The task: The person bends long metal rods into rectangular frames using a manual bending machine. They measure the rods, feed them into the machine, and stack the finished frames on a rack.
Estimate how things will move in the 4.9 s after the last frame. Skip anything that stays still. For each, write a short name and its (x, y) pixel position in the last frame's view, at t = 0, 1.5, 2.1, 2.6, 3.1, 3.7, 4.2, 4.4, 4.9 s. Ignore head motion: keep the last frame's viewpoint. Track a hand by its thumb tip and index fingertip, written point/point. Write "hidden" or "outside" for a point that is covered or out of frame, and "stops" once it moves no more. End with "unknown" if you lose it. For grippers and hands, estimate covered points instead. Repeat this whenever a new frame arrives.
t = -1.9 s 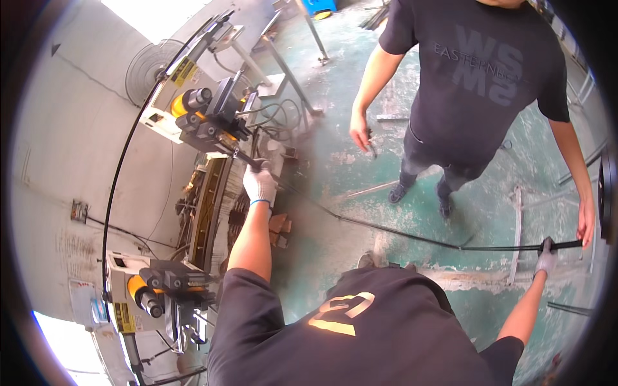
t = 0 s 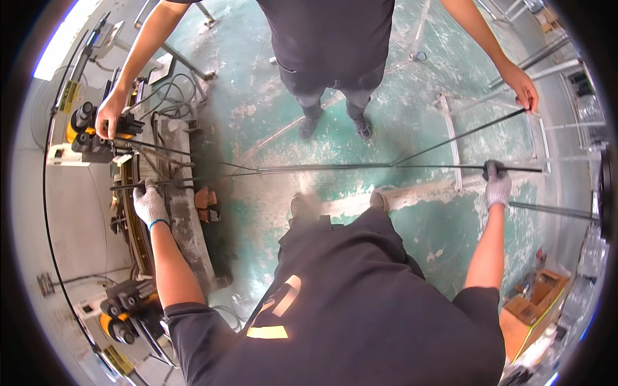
long curved black metal rod: (328, 168) (425, 276) (491, 294) (502, 271) (453, 236) (398, 180) (354, 144) (351, 141) (347, 134)
left hand: (148, 180)/(149, 180) (486, 334)/(485, 336) (486, 372)/(485, 374) (417, 385)/outside (319, 336)/(314, 334) (177, 198)/(173, 197) (159, 150)/(160, 149) (154, 148)/(155, 146) (154, 150)/(153, 147)
right hand: (491, 167)/(489, 166) (419, 231)/(411, 209) (470, 191)/(465, 183) (516, 99)/(512, 97) (540, 74)/(540, 75) (518, 120)/(514, 122) (493, 127)/(490, 132) (489, 120)/(486, 126) (489, 121)/(487, 128)

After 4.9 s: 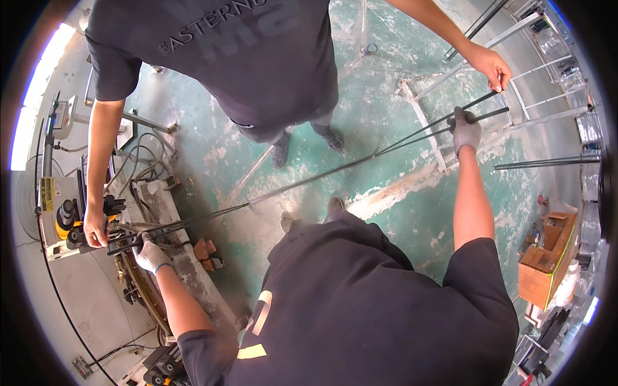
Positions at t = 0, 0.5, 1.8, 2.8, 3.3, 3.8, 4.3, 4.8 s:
long curved black metal rod: (314, 179) (286, 188) (269, 206) (305, 184) (325, 182) (323, 185) (323, 183) (312, 183)
black metal rod with two bends: (312, 179) (312, 179) (272, 205) (305, 184) (325, 182) (323, 185) (323, 183) (312, 183)
left hand: (143, 234)/(141, 232) (141, 232)/(139, 231) (137, 221)/(137, 221) (145, 218)/(140, 213) (135, 225)/(132, 226) (134, 226)/(131, 227) (130, 226)/(129, 230) (131, 228)/(131, 234)
right hand: (456, 109)/(455, 116) (456, 106)/(463, 108) (461, 96)/(460, 98) (464, 107)/(465, 106) (453, 103)/(457, 103) (450, 102)/(455, 102) (454, 101)/(461, 103) (459, 107)/(465, 109)

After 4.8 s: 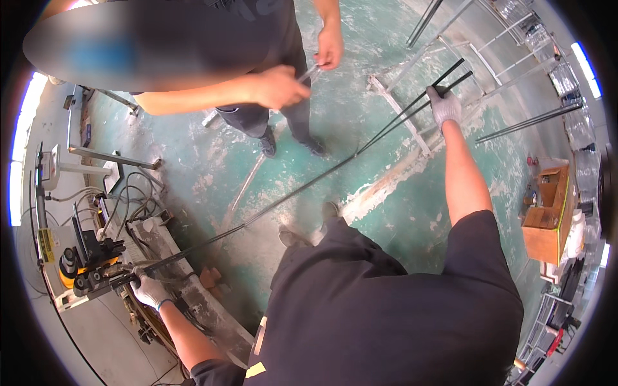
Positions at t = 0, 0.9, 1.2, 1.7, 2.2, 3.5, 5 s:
long curved black metal rod: (301, 188) (302, 193) (300, 200) (296, 210) stops
black metal rod with two bends: (301, 188) (302, 193) (300, 200) (296, 210) stops
left hand: (135, 266)/(136, 271) (138, 274)/(139, 270) (132, 269)/(133, 266) (130, 257)/(134, 256) stops
right hand: (428, 88)/(435, 88) (403, 171)/(411, 167) (372, 234)/(382, 229) (366, 240)/(375, 236) (369, 248)/(376, 243) stops

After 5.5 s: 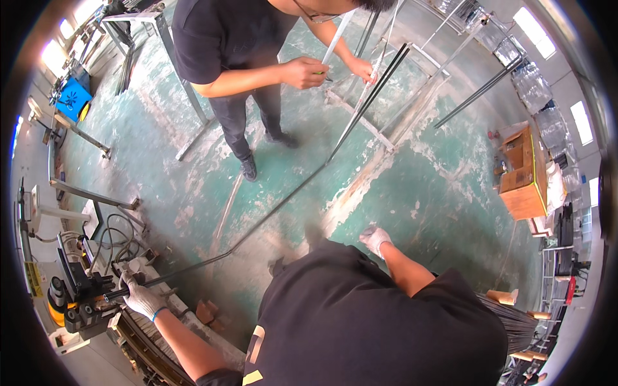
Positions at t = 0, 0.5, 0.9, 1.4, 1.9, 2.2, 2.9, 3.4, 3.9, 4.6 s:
long curved black metal rod: (281, 205) (280, 205) (280, 204) (278, 204) (278, 205) (279, 206) (280, 204) (283, 201) (288, 184) (286, 180)
black metal rod with two bends: (281, 205) (280, 205) (280, 204) (278, 204) (278, 205) (279, 206) (280, 204) (283, 201) (288, 184) (286, 180)
right hand: (360, 237)/(364, 233) (360, 237)/(366, 233) (372, 210)/(378, 207) (378, 166)/(381, 162) (354, 226)/(361, 221) (358, 229)/(365, 226) (357, 231)/(364, 226) (372, 167)/(378, 163) (386, 60)/(395, 56) (387, 55)/(395, 52)

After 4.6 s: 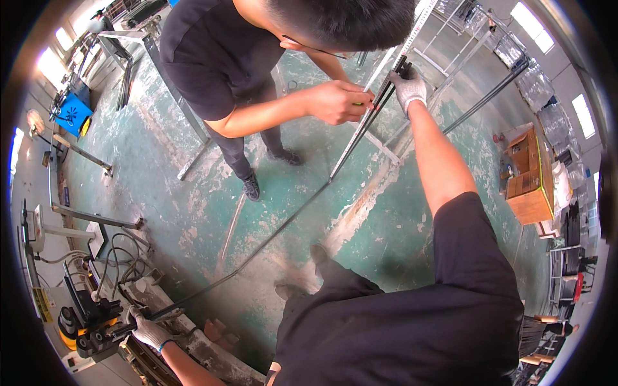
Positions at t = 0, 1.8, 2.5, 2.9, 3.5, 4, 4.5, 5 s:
long curved black metal rod: (286, 225) (289, 223) (288, 220) (273, 235) (282, 229) (298, 222) (304, 225) (303, 226)
black metal rod with two bends: (286, 225) (289, 223) (288, 220) (277, 232) (282, 229) (298, 222) (304, 225) (303, 226)
left hand: (131, 308)/(134, 306) (138, 314)/(135, 313) (156, 324)/(155, 323) (182, 335)/(180, 335) (296, 322)/(294, 322) (339, 285)/(333, 289) (340, 293)/(335, 296) (338, 295)/(333, 298)
right hand: (391, 72)/(398, 68) (393, 67)/(399, 64) (395, 64)/(403, 71) (408, 66)/(400, 72) (390, 59)/(384, 66) (382, 62)/(378, 69) stops

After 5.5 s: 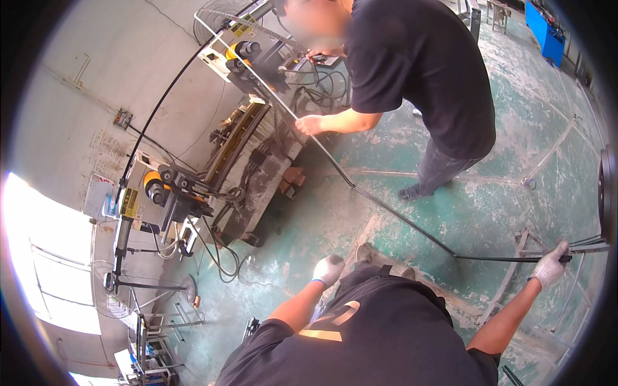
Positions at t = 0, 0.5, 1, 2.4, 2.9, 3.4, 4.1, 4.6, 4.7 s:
long curved black metal rod: (404, 219) (404, 219) (402, 219) (403, 192) (379, 188) (380, 184) (375, 175) (376, 189) (373, 187)
black metal rod with two bends: (404, 219) (404, 219) (402, 219) (403, 192) (379, 188) (380, 184) (375, 175) (376, 189) (373, 187)
left hand: (343, 263)/(341, 260) (345, 263)/(342, 261) (342, 259)/(340, 257) (297, 96)/(298, 95) (324, 84)/(325, 80) (326, 77)/(326, 76) (318, 74)/(317, 75) (316, 74)/(312, 72) (313, 74)/(310, 72)
right hand: (565, 240)/(563, 244) (564, 241)/(562, 244) (564, 243)/(562, 245) (550, 307)/(546, 303) (504, 356)/(501, 349) (492, 359)/(490, 359) (469, 349)/(468, 355) (443, 346)/(441, 349) (438, 344)/(431, 342)

